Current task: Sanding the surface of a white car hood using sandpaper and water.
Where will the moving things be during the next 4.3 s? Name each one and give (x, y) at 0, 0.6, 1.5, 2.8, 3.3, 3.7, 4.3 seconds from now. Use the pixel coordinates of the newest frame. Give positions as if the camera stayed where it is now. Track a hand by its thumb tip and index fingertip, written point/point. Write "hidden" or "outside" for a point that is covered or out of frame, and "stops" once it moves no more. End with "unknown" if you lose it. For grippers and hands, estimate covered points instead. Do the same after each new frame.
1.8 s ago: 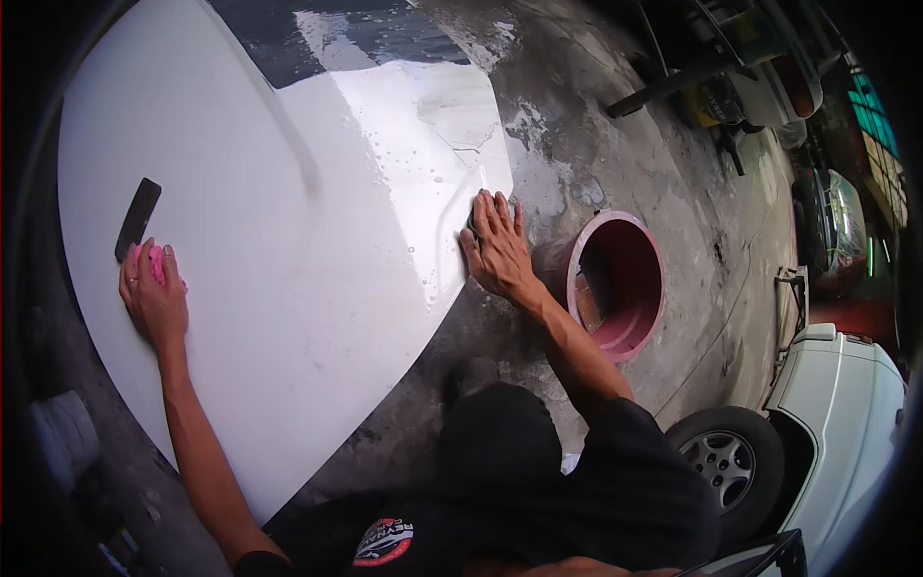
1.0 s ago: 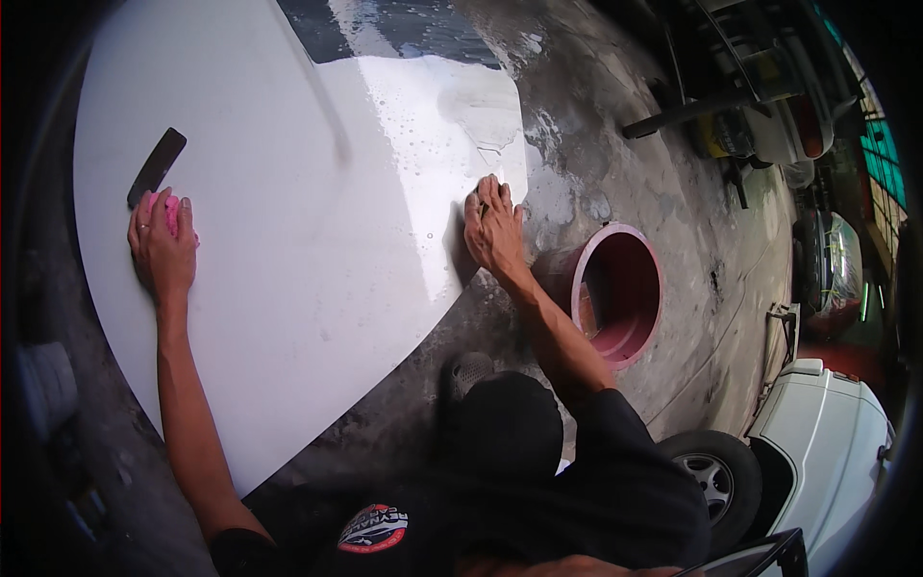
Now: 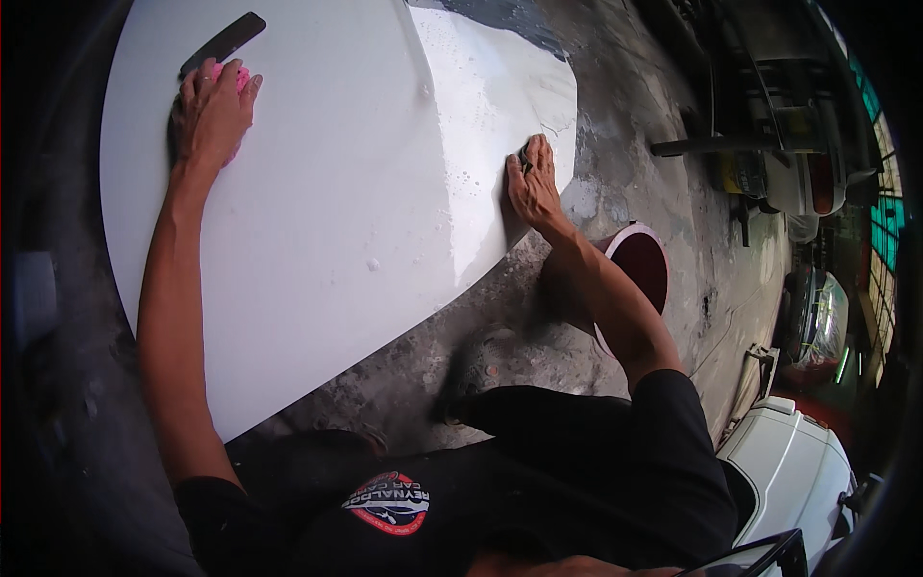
dark sandpaper on a sanding pad: (528, 160) (459, 250) (459, 183) (455, 178) (410, 243) (362, 248) (421, 155)
left hand: (254, 78)/(236, 60) (267, 62)/(254, 38) (264, 67)/(251, 48) (262, 73)/(246, 52) (262, 73)/(245, 52) (263, 74)/(246, 54) (267, 69)/(252, 52)
right hand: (503, 171)/(530, 146) (442, 249)/(481, 217) (420, 203)/(460, 163) (420, 205)/(449, 161) (395, 252)/(417, 194) (357, 254)/(368, 191) (388, 194)/(416, 144)

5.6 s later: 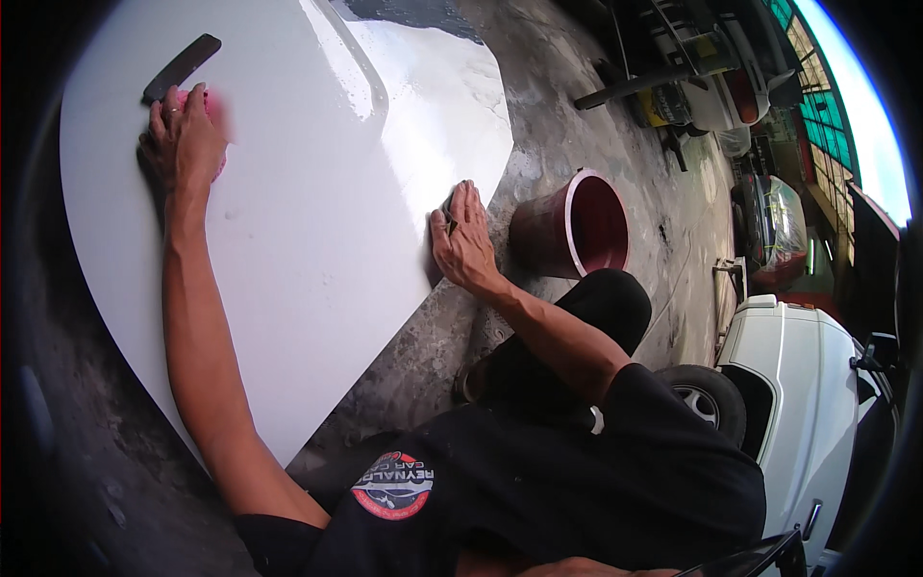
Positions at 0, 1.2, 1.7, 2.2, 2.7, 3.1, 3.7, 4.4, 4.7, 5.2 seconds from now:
dark sandpaper on a sanding pad: (456, 212) (382, 241) (374, 203) (408, 101) (373, 179) (390, 163) (458, 111) (432, 126) (401, 208) (461, 112)
left hand: (217, 104)/(196, 86) (221, 105)/(199, 90) (221, 108)/(203, 90) (221, 108)/(202, 92) (224, 104)/(205, 91) (226, 104)/(205, 89) (219, 108)/(197, 92) (219, 110)/(199, 94) (211, 113)/(191, 94) (195, 122)/(176, 107)
right hand: (426, 250)/(451, 213) (374, 238)/(390, 181) (366, 205)/(375, 149) (379, 139)/(400, 104) (354, 187)/(367, 140) (370, 176)/(383, 133) (427, 135)/(447, 112) (413, 151)/(427, 117) (404, 198)/(396, 150) (434, 136)/(447, 109)

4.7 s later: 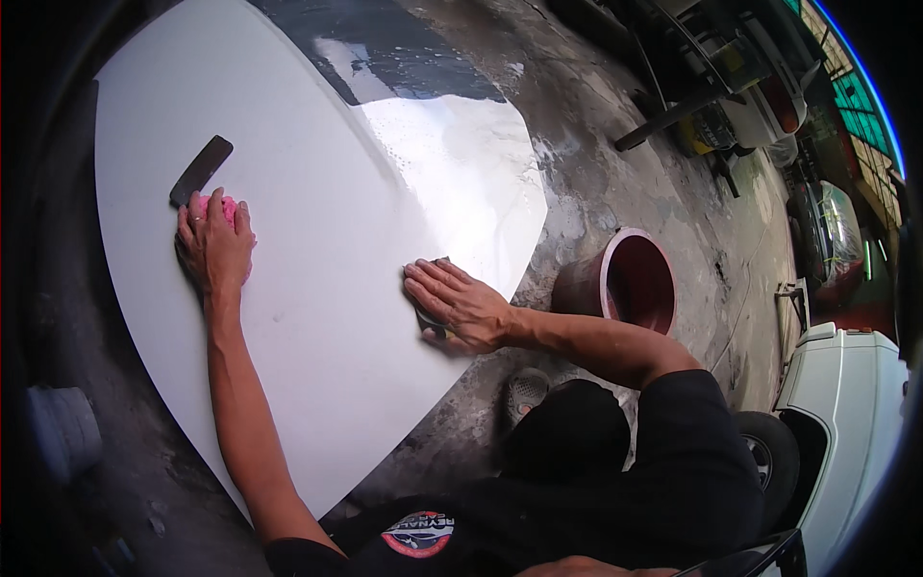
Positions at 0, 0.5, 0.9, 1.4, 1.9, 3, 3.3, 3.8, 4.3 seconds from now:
dark sandpaper on a sanding pad: (430, 293) (484, 184) (494, 169) (454, 244) (412, 236) (383, 167) (353, 120) (355, 99) (527, 239)
left hand: (238, 208)/(217, 190) (226, 217)/(206, 202) (222, 216)/(202, 203) (225, 213)/(205, 200) (228, 214)/(207, 202) (238, 217)/(216, 201) (239, 214)/(215, 199) (237, 213)/(215, 198) (226, 204)/(205, 190)
right hand: (431, 284)/(421, 233) (458, 216)/(471, 183) (462, 194)/(484, 170) (454, 235)/(469, 200) (410, 234)/(415, 188) (356, 171)/(362, 134) (342, 146)/(351, 113) (340, 119)/(357, 89) (525, 273)/(529, 226)

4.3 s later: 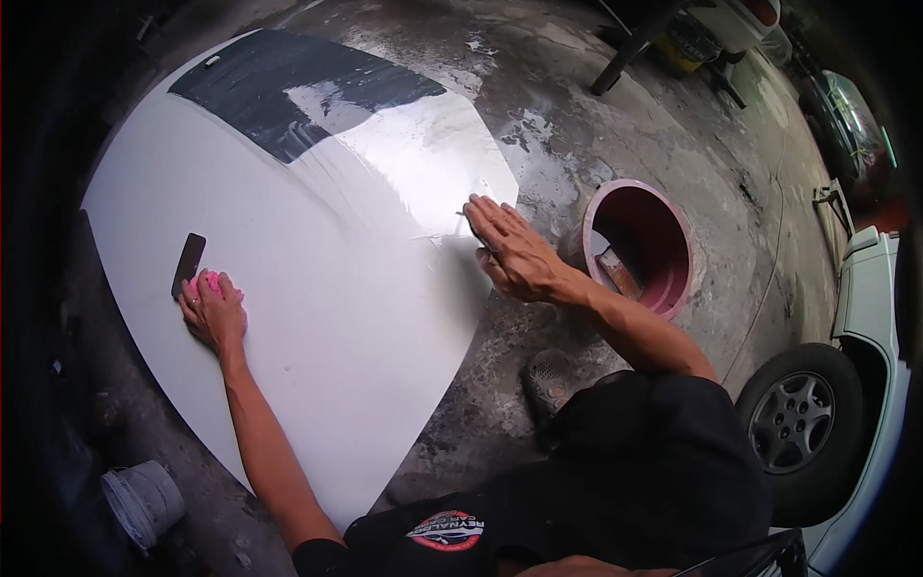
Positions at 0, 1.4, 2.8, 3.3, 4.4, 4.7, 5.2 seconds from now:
dark sandpaper on a sanding pad: (483, 228) hidden hidden (498, 82) (455, 129) (482, 155) (459, 125)
red plastic bucket: (632, 251) (601, 99) stops
left hand: (222, 277)/(202, 271) (247, 303)/(213, 313) (270, 286)/(226, 307) (326, 256)/(274, 260) unknown
right hand: (492, 263)/(481, 214) (561, 121)/(573, 119) (552, 142)/(548, 143) (502, 106)/(500, 66) (462, 165)/(455, 122) (468, 159)/(474, 129) (453, 118)/(450, 111)

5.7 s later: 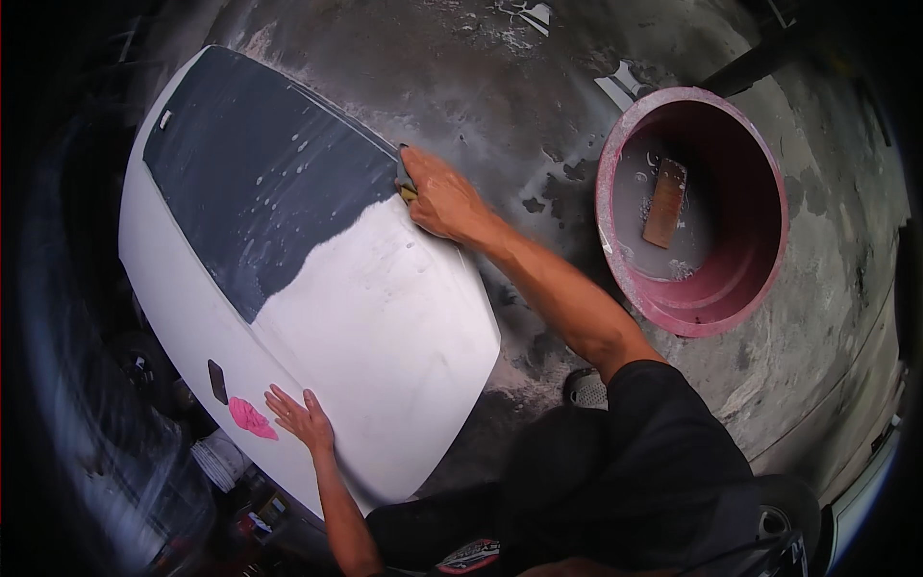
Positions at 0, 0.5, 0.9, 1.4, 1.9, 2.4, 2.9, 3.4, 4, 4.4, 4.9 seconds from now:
dark sandpaper on a sanding pad: (405, 175) (422, 202) (405, 187) (411, 170) (447, 202) (471, 281) (478, 302) (437, 197) (539, 298) (455, 281) (462, 261)
right hand: (423, 205)/(410, 162) (434, 216)/(421, 166) (418, 195)/(416, 162) (414, 198)/(415, 171) (434, 197)/(433, 177) (460, 304)/(470, 255) (466, 327)/(475, 278) (436, 229)/(444, 192) (526, 332)/(530, 294) (454, 322)/(464, 269) (461, 300)/(475, 251)

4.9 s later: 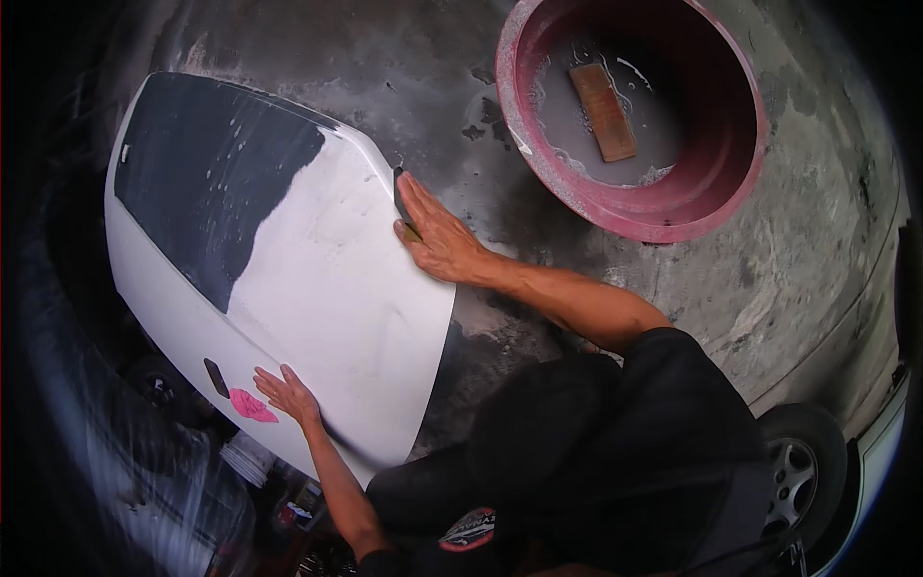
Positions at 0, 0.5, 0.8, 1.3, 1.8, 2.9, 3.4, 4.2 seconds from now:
dark sandpaper on a sanding pad: (404, 203) (393, 236) (359, 184) (359, 258) (336, 163) (325, 162) (315, 272) (309, 330)
right hand: (409, 243)/(416, 191) (400, 272)/(381, 211) (373, 222)/(361, 169) (364, 284)/(342, 233) (335, 196)/(338, 146) (326, 194)/(326, 146) (318, 293)/(294, 249) (317, 345)/(282, 314)

